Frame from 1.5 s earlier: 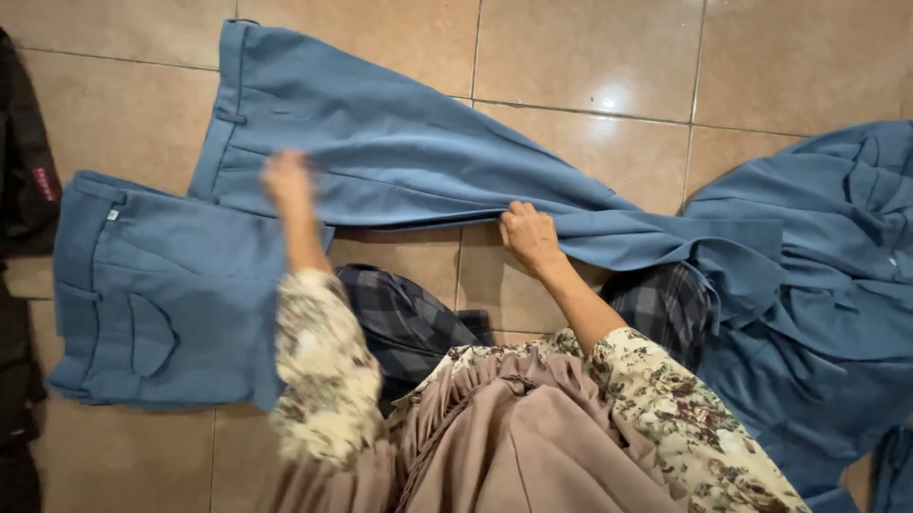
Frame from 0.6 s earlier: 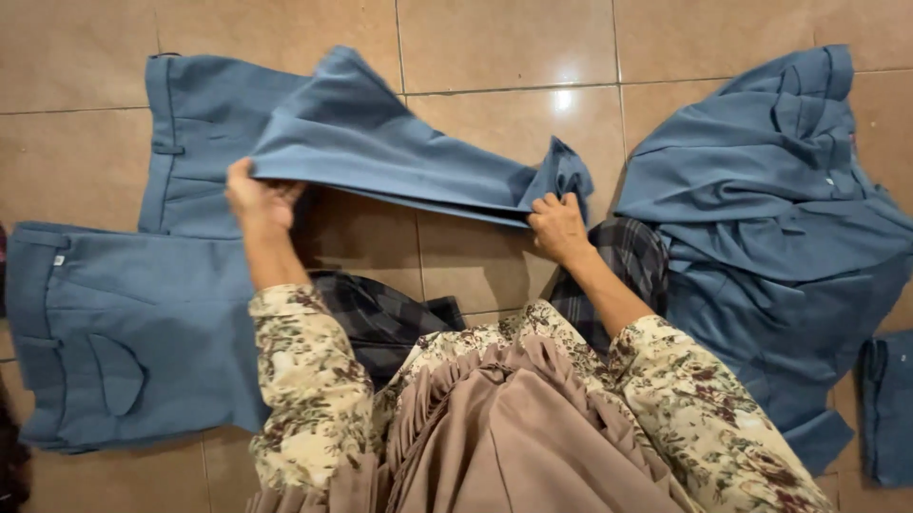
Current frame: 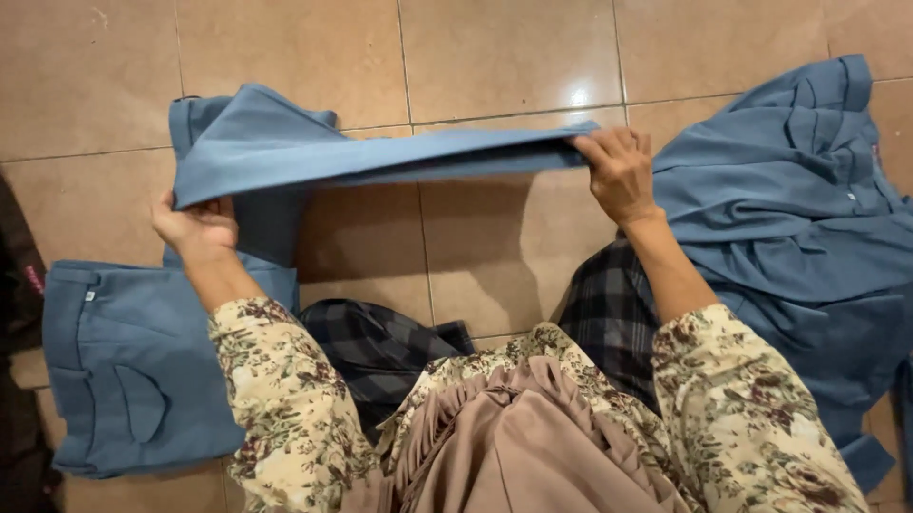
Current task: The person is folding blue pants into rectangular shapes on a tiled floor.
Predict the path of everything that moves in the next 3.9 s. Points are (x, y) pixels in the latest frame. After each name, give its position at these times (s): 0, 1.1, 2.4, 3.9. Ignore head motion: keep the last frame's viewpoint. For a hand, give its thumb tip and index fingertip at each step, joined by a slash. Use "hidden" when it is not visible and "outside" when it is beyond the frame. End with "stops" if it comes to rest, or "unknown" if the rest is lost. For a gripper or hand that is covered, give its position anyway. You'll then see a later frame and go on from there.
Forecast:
blue pants: (335, 154) (376, 173) (439, 157) (386, 148)
left hand: (166, 193)/(185, 179) (419, 242)/(424, 239) (499, 211)/(494, 181) (398, 200)/(396, 173)
right hand: (590, 148)/(574, 138) (555, 226)/(576, 205) (669, 212)/(681, 185) (544, 227)/(579, 211)

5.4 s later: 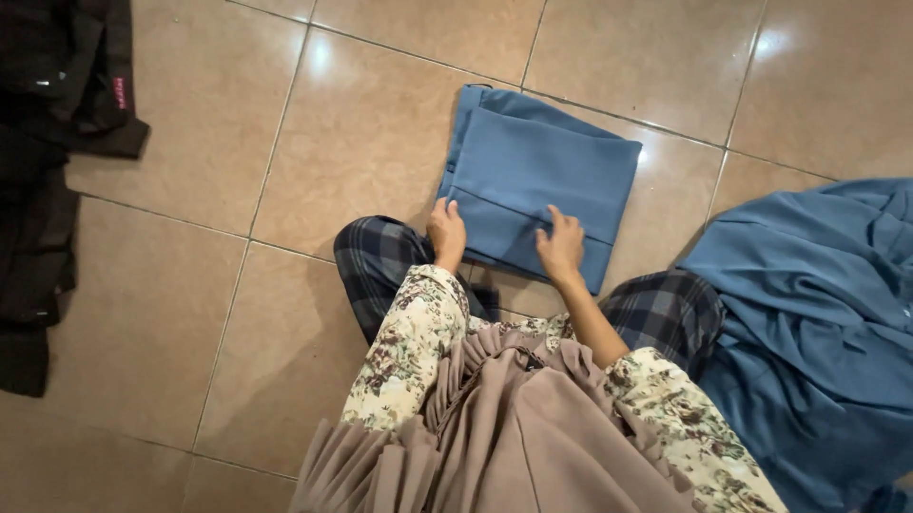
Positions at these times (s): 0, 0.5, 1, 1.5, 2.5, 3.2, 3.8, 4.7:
blue pants: (539, 185) (539, 187) (470, 210) (515, 191) (535, 195) (369, 159) (203, 301) (247, 237)
left hand: (452, 205)/(450, 199) (464, 217)/(440, 209) (428, 229)/(422, 229) (565, 191)/(545, 153) (478, 215)/(451, 193) (322, 189)/(303, 185) (260, 354)/(267, 366) (221, 242)/(181, 246)
right hand: (539, 232)/(549, 208) (525, 278)/(553, 231) (549, 289)/(531, 246) (536, 280)/(543, 267) (556, 266)/(578, 254) (426, 197)/(435, 169) (294, 237)/(266, 213) (306, 194)/(282, 166)

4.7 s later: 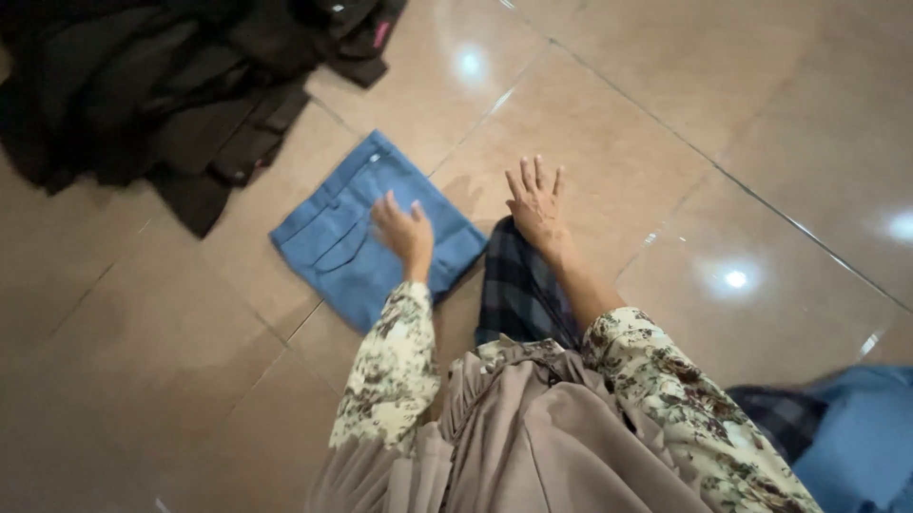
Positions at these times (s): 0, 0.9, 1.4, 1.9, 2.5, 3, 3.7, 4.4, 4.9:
blue pants: hidden (897, 512) (897, 512) outside (754, 392) (746, 368) (730, 357) (670, 292) (669, 300)
left hand: (418, 205)/(389, 191) (750, 262)/(757, 239) (912, 488)/outside (865, 409)/(864, 402) (660, 249)/(653, 236) (685, 229)/(683, 213) (649, 200)/(644, 197) (551, 152)/(545, 132) (579, 171)/(585, 119)
right hand: (510, 204)/(509, 171) (787, 309)/(828, 299) outside outside (716, 302)/(722, 289) (822, 309)/(866, 303) (723, 309)/(718, 288) (634, 229)/(625, 221) (595, 252)/(601, 234)

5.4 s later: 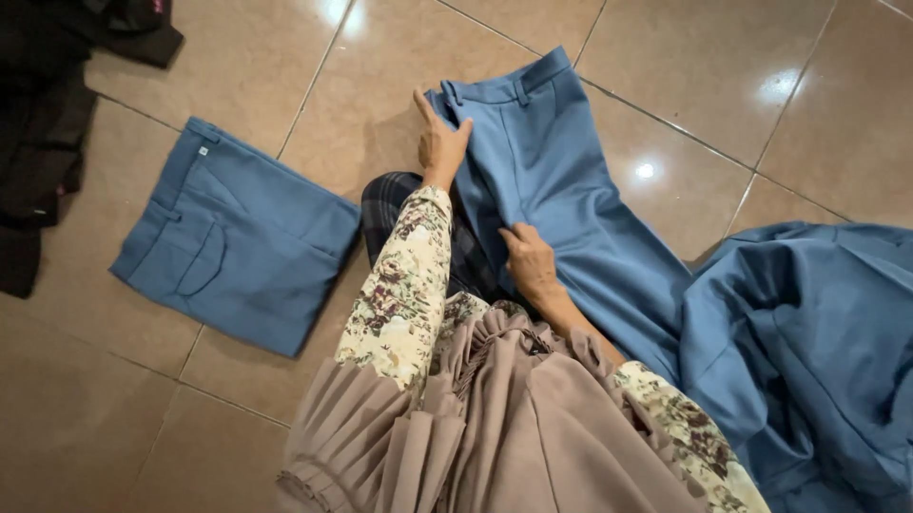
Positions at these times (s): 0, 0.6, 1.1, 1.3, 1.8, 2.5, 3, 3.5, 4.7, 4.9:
blue pants: (578, 221) (575, 215) (593, 174) (615, 146) (559, 80) (510, 167) (470, 177) (442, 190) (475, 207) (463, 234)
left hand: (467, 123)/(412, 91) (459, 93)/(445, 88) (481, 32)/(470, 30) outside (348, 23)/(338, 8) (438, 205)/(465, 219) (368, 166)/(379, 173) (286, 181)/(289, 203) (445, 222)/(449, 221) (441, 201)/(457, 184)
right hand: (512, 245)/(502, 229) (519, 276)/(534, 267) (664, 251)/(675, 246) (719, 185)/(724, 183) (715, 85)/(714, 84) (535, 192)/(536, 196) (537, 265)/(541, 240) (606, 278)/(592, 262) (643, 296)/(666, 281) (638, 280)/(651, 259)

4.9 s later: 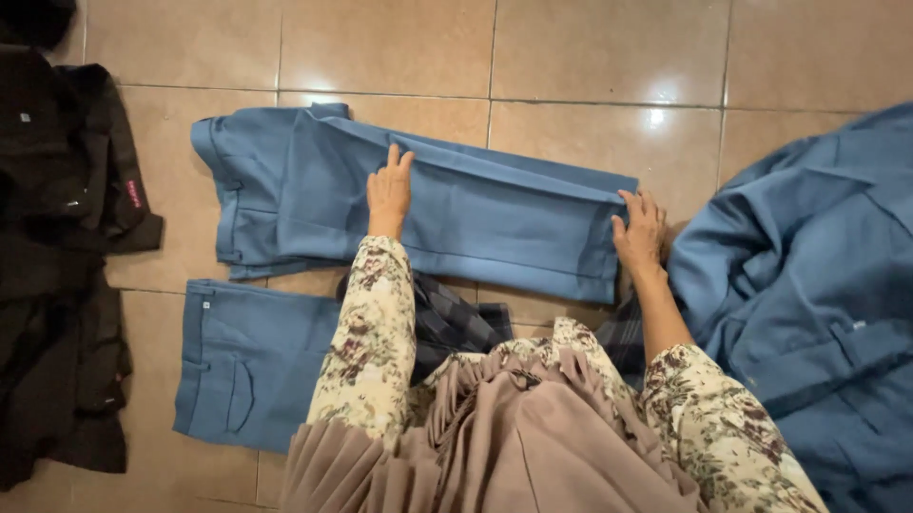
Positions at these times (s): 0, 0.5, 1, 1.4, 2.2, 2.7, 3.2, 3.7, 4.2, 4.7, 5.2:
blue pants: (421, 202) (423, 209) (423, 191) (420, 157) (446, 143) (431, 139) (442, 128) (508, 116) (505, 132) (554, 137) (481, 135)
left hand: (398, 175)/(410, 156) (385, 160)/(386, 161) (386, 103)/(384, 85) (480, 177)/(487, 167) (453, 207)/(454, 201) (436, 207)/(439, 200) (454, 195)/(454, 167) (497, 184)/(502, 176) (500, 193)/(495, 184) (588, 244)/(619, 206) (521, 188)/(525, 182)
right hand: (614, 217)/(622, 192) (621, 221)/(625, 220) (651, 194)/(671, 184) (606, 226)/(641, 183) (631, 213)/(665, 187) (598, 224)/(641, 212) (595, 196)/(625, 191) (767, 220)/(789, 199) (758, 211)/(771, 191) (847, 207)/(882, 165) (565, 150)/(596, 111)

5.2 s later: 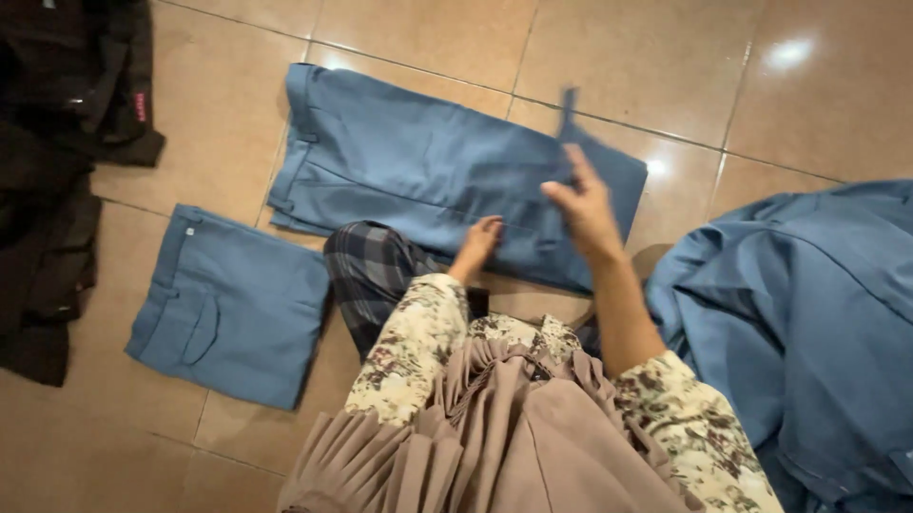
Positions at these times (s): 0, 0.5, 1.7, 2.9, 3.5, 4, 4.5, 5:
blue pants: (456, 178) (431, 182) (580, 185) (503, 164) (485, 174) (426, 184) (548, 160) (550, 168)
left hand: (499, 224)/(502, 219) (435, 223)/(428, 206) (402, 188)/(400, 182) (397, 177)/(398, 196) (431, 189)/(424, 200) (445, 154)/(423, 147) (525, 143)/(514, 128) (482, 185)/(464, 186)
right hand: (541, 187)/(564, 149) (592, 230)/(611, 216) (748, 228)/(748, 222) (488, 205)/(489, 186) (525, 270)/(526, 218) (494, 254)/(489, 238) (578, 234)/(582, 229) (582, 235)/(592, 232)

